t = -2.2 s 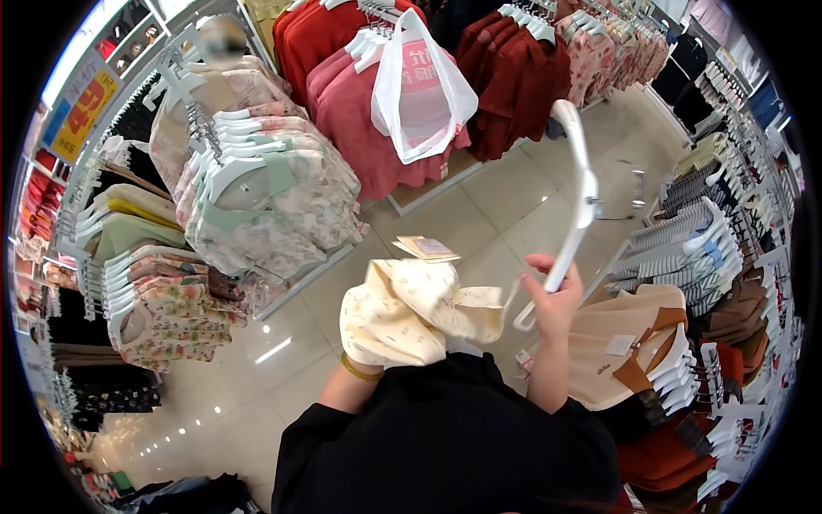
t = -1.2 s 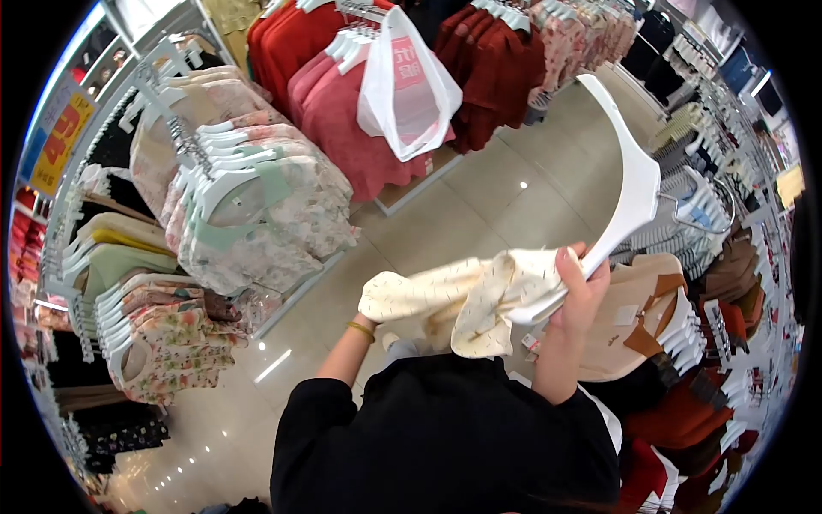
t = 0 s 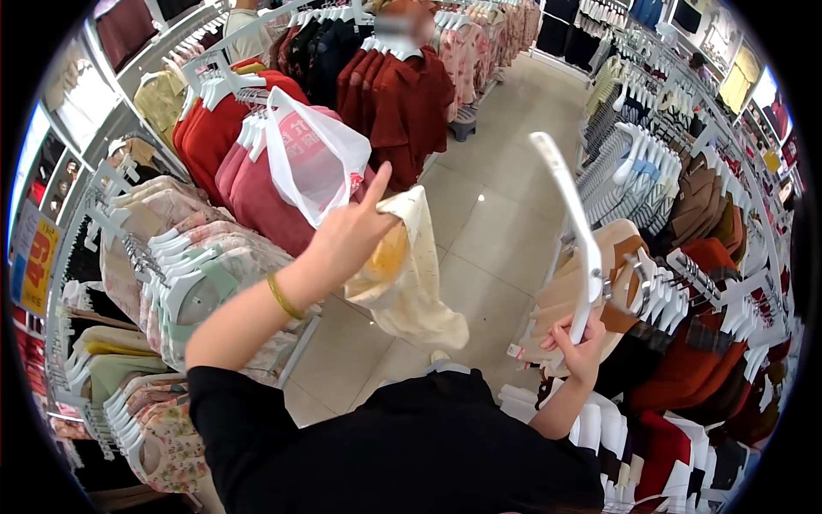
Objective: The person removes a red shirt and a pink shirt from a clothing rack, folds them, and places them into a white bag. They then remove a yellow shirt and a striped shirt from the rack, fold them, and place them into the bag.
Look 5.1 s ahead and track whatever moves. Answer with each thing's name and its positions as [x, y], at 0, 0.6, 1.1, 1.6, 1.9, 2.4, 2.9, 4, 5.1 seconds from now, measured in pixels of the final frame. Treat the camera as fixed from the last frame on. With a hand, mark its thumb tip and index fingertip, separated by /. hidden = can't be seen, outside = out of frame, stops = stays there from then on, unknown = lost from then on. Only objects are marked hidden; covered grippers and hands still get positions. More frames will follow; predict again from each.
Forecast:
cream patterned shirt: [405, 276] [381, 249] [432, 262] [447, 309] [405, 294] [321, 312] [275, 389] [200, 453] [149, 367]
white plastic hanger: [590, 263] [508, 313] [448, 302] [498, 333] [474, 309] [275, 296] [267, 400] [178, 405] [142, 337]
left hand: [369, 226]/[390, 214] [341, 209]/[356, 198] [396, 282]/[423, 265] [397, 279]/[397, 269] [353, 289]/[352, 274] [230, 343]/[225, 332] [222, 432]/[217, 431] [183, 474]/[179, 469] [97, 371]/[89, 354]
right hand: [556, 326]/[559, 323] [532, 361]/[533, 360] [473, 350]/[471, 345] [521, 345]/[489, 335] [425, 328]/[418, 303] [431, 292]/[418, 282] [390, 347]/[383, 355] [218, 388]/[204, 382] [163, 351]/[156, 340]

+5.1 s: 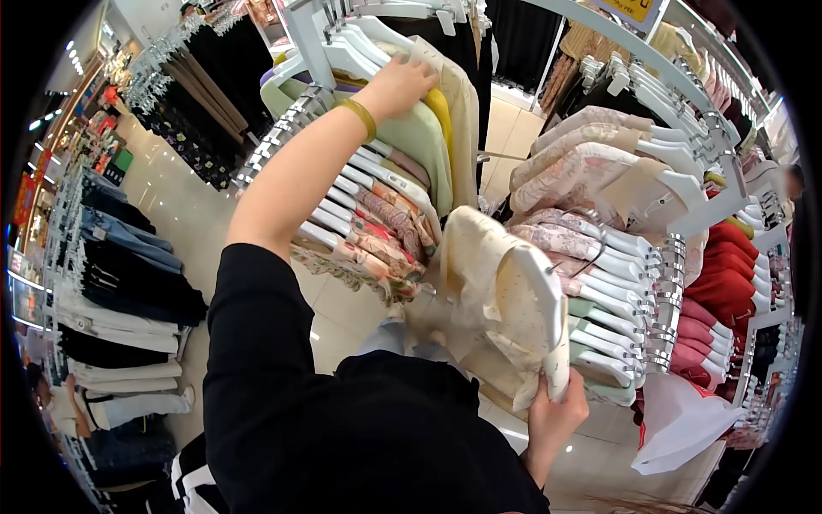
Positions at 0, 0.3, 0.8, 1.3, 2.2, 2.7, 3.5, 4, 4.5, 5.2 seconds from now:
cream patterned shirt: [495, 302] [502, 248] [455, 169] [457, 90] [557, 157] [567, 163] [479, 134] [445, 58] [470, 124] [475, 110]
white plastic hanger: [546, 289] [551, 181] [388, 16] [396, 16] [590, 39] [601, 42] [442, 19] [400, 8] [399, 24] hidden
left hand: [403, 100]/[430, 80] [386, 124]/[414, 94] [383, 132]/[412, 105] [215, 395]/[174, 413] [248, 384]/[207, 395] [445, 78]/[444, 55] [437, 110]/[424, 96] [399, 139]/[411, 129] [167, 414]/[154, 402] [324, 377]/[332, 386]
right hand: [544, 376]/[563, 368] [555, 289]/[575, 287] [450, 56]/[466, 43] [448, 45]/[459, 35] [672, 135]/[713, 154] [705, 145]/[732, 149] [525, 47]/[523, 29] [447, 32]/[461, 23] [429, 55]/[442, 43] [393, 167]/[395, 160]

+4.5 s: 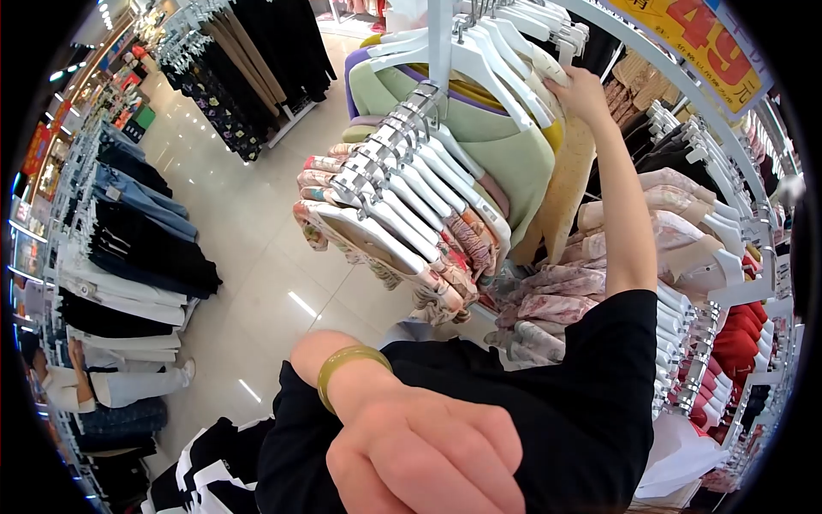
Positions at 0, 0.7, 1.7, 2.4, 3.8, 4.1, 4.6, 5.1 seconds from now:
cream patterned shirt: [565, 161] [505, 241] stops
cream blouse with green floral print: [372, 257] [372, 257] [335, 269] [329, 292] [350, 272] [362, 278] [366, 271] [340, 271]
tan blouse with orange and teal flowers: [456, 280] [456, 280] [456, 280] [384, 327] [372, 321] [413, 317] [452, 289] [390, 321]
left hand: outside [532, 456]/[532, 460] [353, 344]/[343, 331] [346, 359]/[350, 339] [350, 352]/[352, 342] [370, 378]/[376, 362] [351, 385]/[356, 369] [362, 372]/[364, 349]
right hand: [544, 82]/[555, 71] [525, 209]/[528, 203] [445, 314]/[458, 287] [362, 362]/[380, 329] [442, 304]/[457, 293] [424, 308]/[437, 289] [451, 302]/[467, 288] [381, 331]/[405, 313]

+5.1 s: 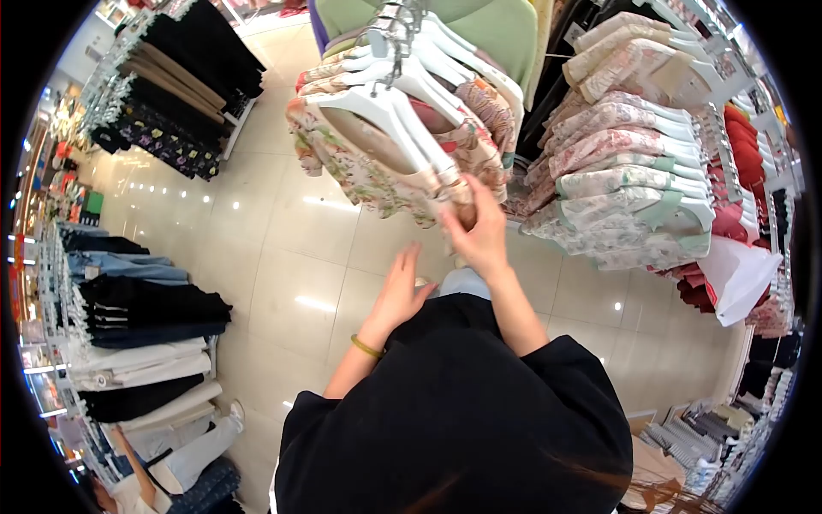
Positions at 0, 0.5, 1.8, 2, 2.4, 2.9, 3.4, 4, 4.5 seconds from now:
cream blouse with green floral print: [372, 173] [360, 183] [388, 162] [391, 164] [344, 158] [342, 169] [390, 178] [367, 163] [403, 170]
tan blouse with orange and teal flowers: [456, 186] [403, 217] [484, 146] stops
left hand: [435, 283]/[427, 256] [394, 256]/[387, 239] [413, 291]/[414, 281] [412, 293]/[413, 283] [424, 252]/[411, 235] [378, 251]/[368, 245] [437, 280]/[442, 265] [423, 274]/[423, 256] [434, 258]/[437, 241]
right hand: [447, 210]/[467, 174] [401, 277]/[422, 222] [480, 163]/[494, 143] [471, 162]/[485, 141] [418, 208]/[421, 205] [482, 184]/[495, 161] [446, 181]/[457, 150] [451, 167]/[456, 156] [500, 106]/[496, 99]

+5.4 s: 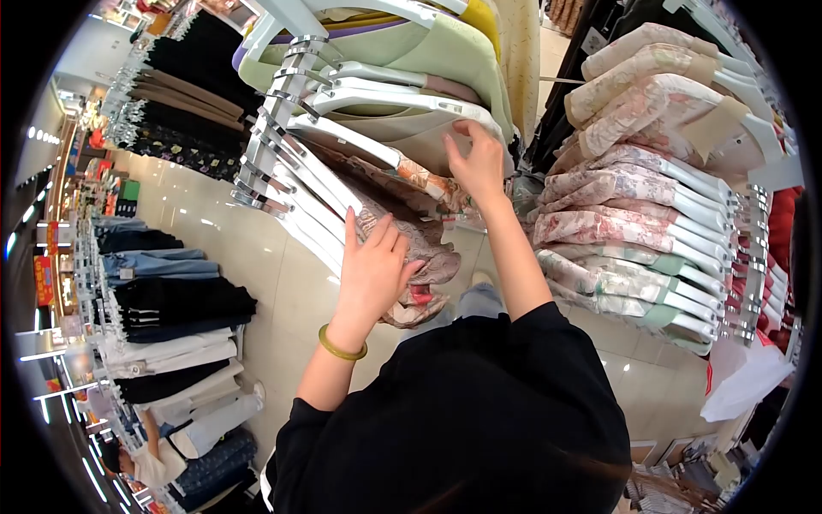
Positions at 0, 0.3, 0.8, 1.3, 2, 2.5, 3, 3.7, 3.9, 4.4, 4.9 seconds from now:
cream blouse with green floral print: [315, 251] [318, 257] [324, 242] [355, 228] [344, 224] [347, 219] [370, 212] [370, 212] [370, 212] [370, 212] hidden
tan blouse with orange and teal flowers: hidden hidden hidden [414, 212] [405, 226] [404, 232] [425, 236] [425, 236] [425, 236] hidden hidden
peach blouse with red flowers: [414, 298] [417, 298] [416, 306] [438, 199] [431, 204] [435, 214] [445, 210] [445, 210] [445, 210] hidden hidden
mauve patterned blouse: [411, 244] [411, 248] [402, 253] [431, 176] [442, 181] [442, 181] [442, 181] [442, 181] [442, 181] hidden hidden
tan blouse with orange and teal flowers: [430, 186] [414, 165] [420, 175] [441, 127] [464, 138] [474, 135] [476, 140] [455, 153] [455, 153] hidden hidden
left hand: [420, 262]/[402, 241] [418, 261]/[401, 243] [417, 270]/[404, 252] [454, 283]/[458, 245] [430, 289]/[439, 261] [424, 294]/[431, 265] [424, 316]/[431, 290] [404, 354]/[408, 335] [428, 363]/[436, 343] [587, 419]/[604, 408] [651, 434]/[664, 427]
right hand: [446, 138]/[456, 127] [421, 160]/[430, 137] [429, 141]/[436, 121] [426, 140]/[435, 120] [450, 139]/[463, 120] [471, 125]/[490, 107] [481, 169]/[492, 161] [436, 353]/[444, 342] [473, 365]/[483, 357] [596, 428]/[605, 421] [608, 434]/[610, 427]

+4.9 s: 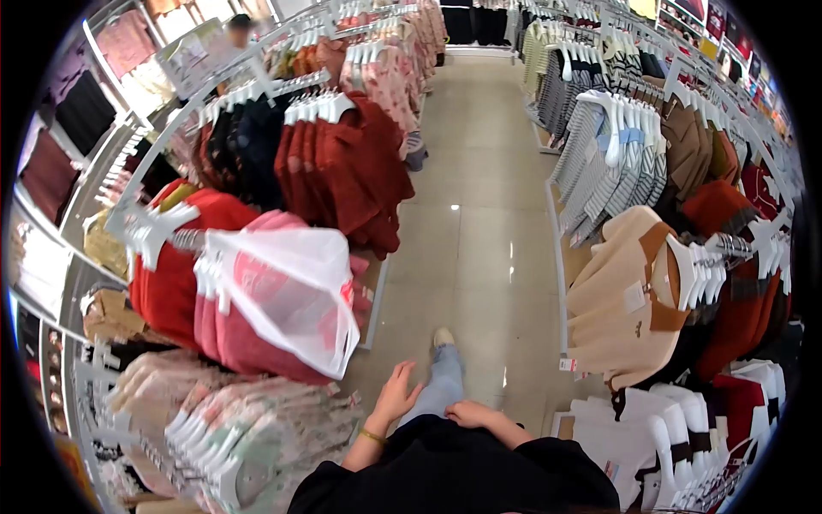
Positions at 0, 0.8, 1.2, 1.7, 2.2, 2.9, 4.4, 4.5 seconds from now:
left hand: [422, 385]/[414, 363] [396, 240]/[385, 229] [406, 194]/[399, 193] [452, 121]/[451, 124] [525, 147]/[526, 150] [470, 156]/[471, 158] [469, 98]/[471, 100] [472, 93]/[474, 94]
right hand: [448, 421]/[446, 413] [505, 244]/[510, 245] [515, 135]/[517, 135] [527, 152]/[532, 157] [497, 161]/[503, 170] [453, 44]/[453, 45] [436, 9]/[433, 16] [444, 6]/[440, 13]

